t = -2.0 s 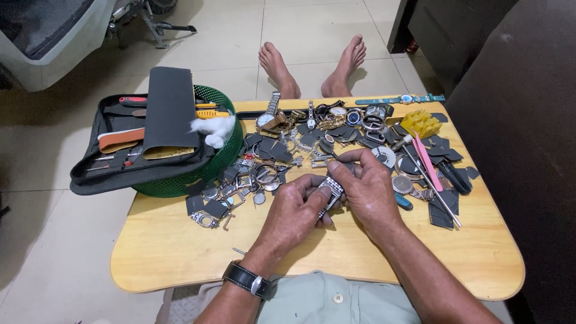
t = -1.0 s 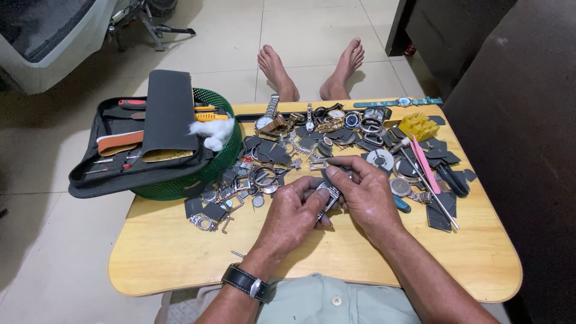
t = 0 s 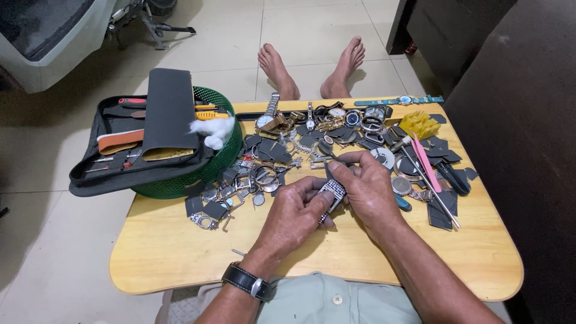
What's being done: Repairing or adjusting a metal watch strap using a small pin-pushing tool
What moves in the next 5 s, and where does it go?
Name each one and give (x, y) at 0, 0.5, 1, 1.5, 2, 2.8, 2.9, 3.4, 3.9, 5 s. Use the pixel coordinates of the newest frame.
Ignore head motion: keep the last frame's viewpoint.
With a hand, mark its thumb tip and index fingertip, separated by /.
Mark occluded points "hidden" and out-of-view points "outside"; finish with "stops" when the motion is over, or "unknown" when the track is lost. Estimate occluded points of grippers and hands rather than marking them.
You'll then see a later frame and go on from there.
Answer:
small dark sandpaper piece: (334, 162) (328, 168) (332, 164) (332, 165) (331, 165) (329, 169) (329, 168) (328, 173) (333, 175) (333, 168)
left hand: (332, 196)/(334, 189) (327, 192)/(331, 185) (329, 194)/(333, 187) (323, 189)/(327, 180) (321, 187)/(324, 178) (322, 190)/(327, 184) (322, 190)/(328, 185) (333, 197)/(330, 190) (333, 199)/(330, 192) (336, 201)/(333, 193)

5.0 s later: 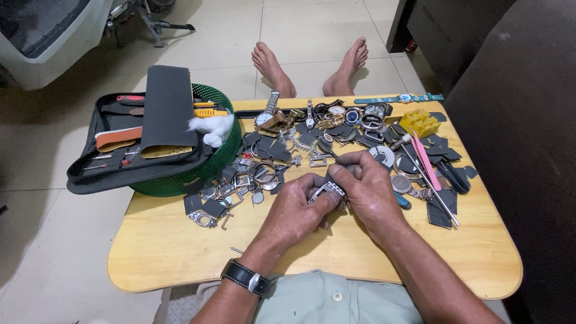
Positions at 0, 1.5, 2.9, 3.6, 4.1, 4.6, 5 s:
small dark sandpaper piece: (333, 167) (328, 175) (327, 179) (328, 167) (331, 173) (340, 160) (343, 167)
left hand: (336, 199)/(333, 191) (333, 191)/(330, 185) (318, 181)/(323, 180) (323, 187)/(329, 184) (319, 183)/(323, 176) (321, 185)/(322, 171) (335, 188)/(323, 182)
right hand: (331, 168)/(336, 159) (328, 171)/(332, 160) (329, 175)/(339, 157) (325, 169)/(328, 159) (330, 173)/(337, 158) (338, 165)/(345, 158) (346, 157)/(347, 153)

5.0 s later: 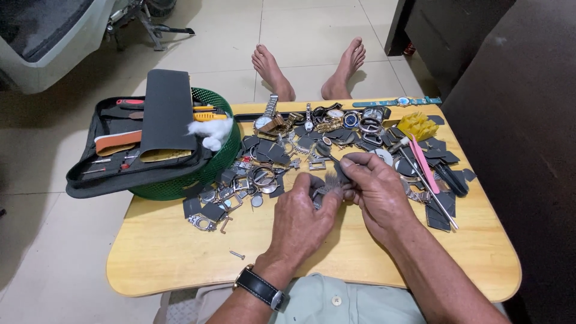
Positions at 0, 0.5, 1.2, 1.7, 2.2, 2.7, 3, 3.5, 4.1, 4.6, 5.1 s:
silver watch with metal link strap: (329, 187) (316, 194) (324, 204) (324, 209) (322, 206) (321, 207) (320, 206) (317, 199) (321, 197) stops
small dark sandpaper piece: (342, 170) (337, 179) (321, 178) (323, 178) (326, 174) (324, 180) (320, 181) (322, 181) (331, 171) (326, 170) (320, 178)
left hand: (334, 192)/(322, 185) (305, 170)/(316, 179) (326, 188)/(335, 196) (325, 198)/(336, 200) (323, 200)/(334, 199) (322, 199)/(333, 196) (321, 198)/(333, 192) (318, 191)/(327, 172) (320, 193)/(324, 183) (323, 196)/(327, 187) (317, 193)/(322, 184)
right hand: (344, 161)/(346, 156) (336, 172)/(340, 162) (322, 176)/(325, 168) (319, 184)/(327, 169) (324, 177)/(332, 164) (322, 185)/(325, 169) (314, 188)/(319, 169) (321, 180)/(328, 163) (332, 172)/(336, 159) (325, 173)/(333, 163) (319, 179)/(333, 164)

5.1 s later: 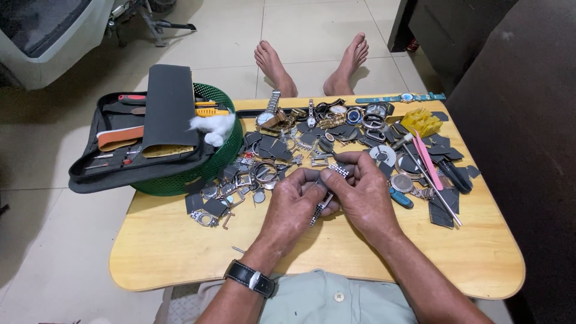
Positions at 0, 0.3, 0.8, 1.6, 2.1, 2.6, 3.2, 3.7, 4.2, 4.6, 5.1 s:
small dark sandpaper piece: (323, 175) (333, 168) (323, 180) (326, 174) (331, 165) (336, 165) (338, 165) (335, 163) (334, 164) (328, 173) (323, 174)
left hand: (319, 189)/(325, 181) (320, 188)/(325, 178) (322, 192)/(329, 179) (319, 186)/(323, 175) (325, 193)/(332, 182) (321, 190)/(328, 179) (321, 188)/(326, 178) (325, 187)/(327, 173) (333, 190)/(325, 180) (315, 179)/(331, 194) (324, 197)/(335, 203)
right hand: (321, 175)/(335, 160) (333, 170)/(340, 160) (324, 175)/(338, 160) (326, 172)/(340, 156) (332, 163)/(342, 159) (335, 169)/(343, 157) (334, 166)/(345, 156) (335, 165)/(342, 158) (335, 164)/(340, 159) (329, 170)/(336, 163) (318, 177)/(327, 168)

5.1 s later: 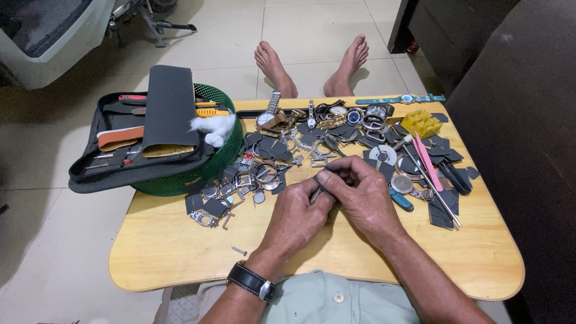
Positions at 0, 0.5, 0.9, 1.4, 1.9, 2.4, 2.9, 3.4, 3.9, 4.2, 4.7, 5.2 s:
small dark sandpaper piece: (322, 175) (329, 172) (325, 173) (329, 171) (331, 170) (329, 176) (335, 169) (331, 174) (338, 174) (338, 174) (340, 169) (340, 167)
right hand: (318, 177)/(326, 169) (314, 178)/(330, 162) (321, 177)/(326, 162) (325, 172)/(325, 160) (326, 174)/(332, 162) (320, 182)/(326, 167) (328, 172)/(333, 160) (326, 178)/(327, 166) (319, 176)/(329, 162) (323, 174)/(328, 164) (328, 169)/(338, 157) (328, 170)/(338, 158)

